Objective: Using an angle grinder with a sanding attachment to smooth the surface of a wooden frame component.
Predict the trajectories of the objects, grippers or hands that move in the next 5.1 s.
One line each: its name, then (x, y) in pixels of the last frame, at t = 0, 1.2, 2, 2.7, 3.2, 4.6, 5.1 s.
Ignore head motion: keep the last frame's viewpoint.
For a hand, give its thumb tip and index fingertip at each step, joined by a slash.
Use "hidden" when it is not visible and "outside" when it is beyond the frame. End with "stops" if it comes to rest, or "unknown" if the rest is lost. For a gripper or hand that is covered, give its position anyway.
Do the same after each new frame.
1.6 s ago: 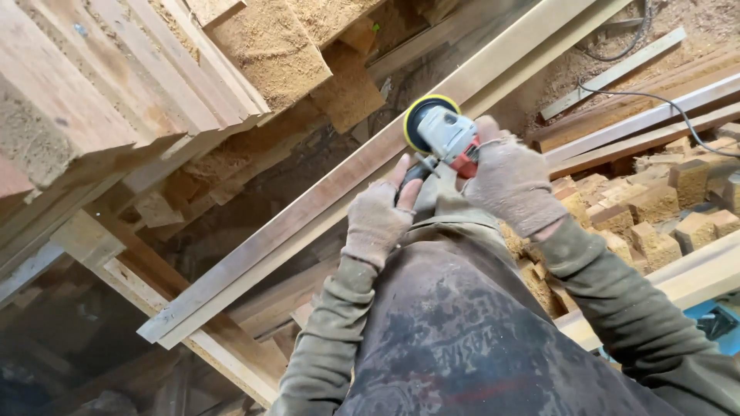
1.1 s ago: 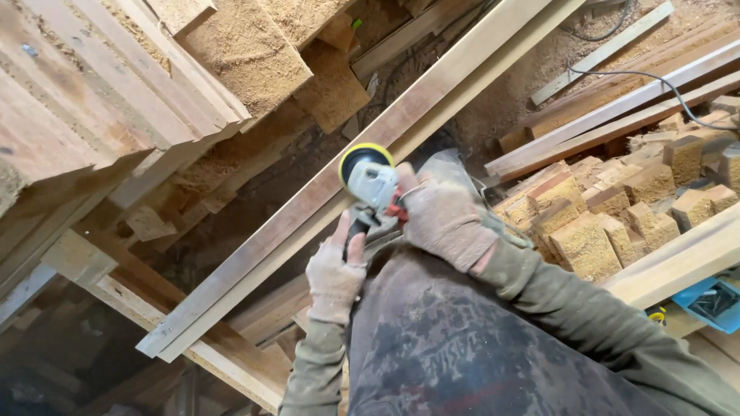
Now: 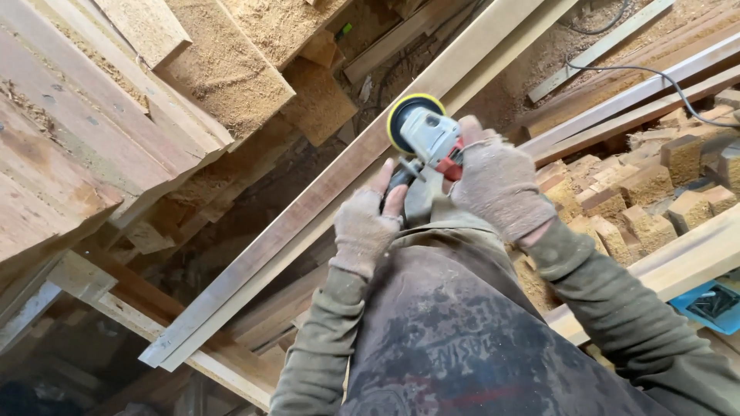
angle grinder with yellow sanding disc: (435, 140) (369, 170) (309, 228) (530, 31) outside outside outside
long grooved wooden frame piece: (462, 72) (462, 72) (462, 72) (462, 72) (462, 72) outside (506, 1)
left hand: (403, 193)/(389, 165) (355, 220)/(336, 196) (302, 273)/(286, 253) (488, 87)/(470, 62) outside outside (458, 68)/(452, 22)
right hand: (444, 183)/(462, 133) (392, 208)/(392, 164) (331, 257)/(328, 222) (539, 76)/(571, 11) outside outside outside

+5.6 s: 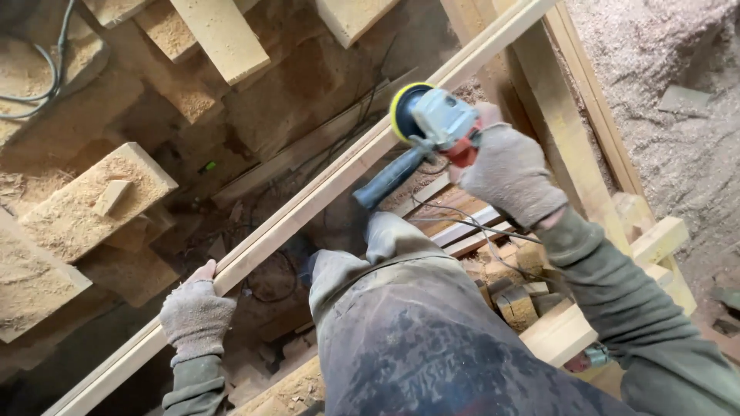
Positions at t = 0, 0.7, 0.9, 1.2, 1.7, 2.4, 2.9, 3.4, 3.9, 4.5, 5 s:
angle grinder with yellow sanding disc: (447, 125) (430, 143) (353, 208) (265, 284) (370, 198) (360, 190) (281, 257) (367, 186) (365, 183) (501, 207) (533, 202)
long grooved wooden frame piece: (335, 179) (332, 183) (292, 219) (307, 206) (299, 209) (295, 214) (260, 248) (301, 212) (307, 206) (367, 144) (394, 124)
left hand: (210, 290)/(212, 265) (216, 286)/(213, 257) (226, 297)/(187, 254) (169, 335)/(153, 298) (169, 332)/(166, 302) (167, 333)/(167, 311) (182, 329)/(168, 305) (160, 334)/(162, 308) (165, 331)/(162, 308) (362, 159)/(352, 142) (389, 127)/(379, 129)
right hand: (455, 164)/(472, 122) (430, 185)/(454, 142) (365, 246)/(377, 206) (302, 313)/(294, 268) (369, 242)/(392, 201) (367, 226)/(383, 188) (304, 292)/(307, 248) (378, 225)/(394, 184) (377, 225)/(394, 184) (515, 244)/(522, 208) (518, 238)/(556, 202)

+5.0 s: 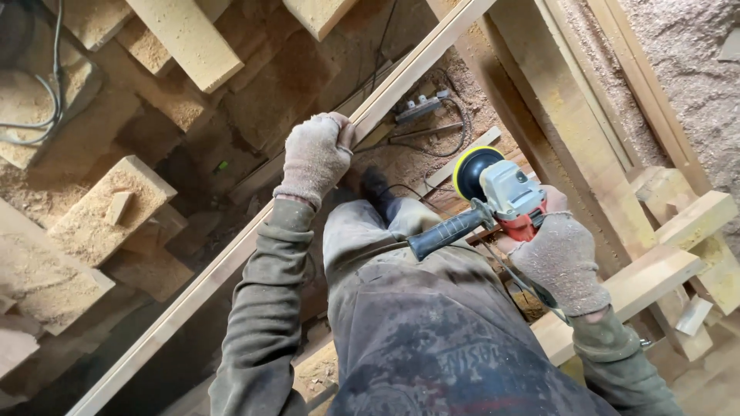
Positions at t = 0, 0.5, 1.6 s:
angle grinder with yellow sanding disc: (512, 199) (477, 134) (459, 50)
long grooved wooden frame piece: (358, 127) (339, 131) (339, 131)
left hand: (354, 129)/(346, 132) (342, 193)/(334, 166) (424, 129)/(402, 106)
right hand: (496, 238)/(538, 198) (467, 185)/(503, 141) (474, 95)/(491, 32)

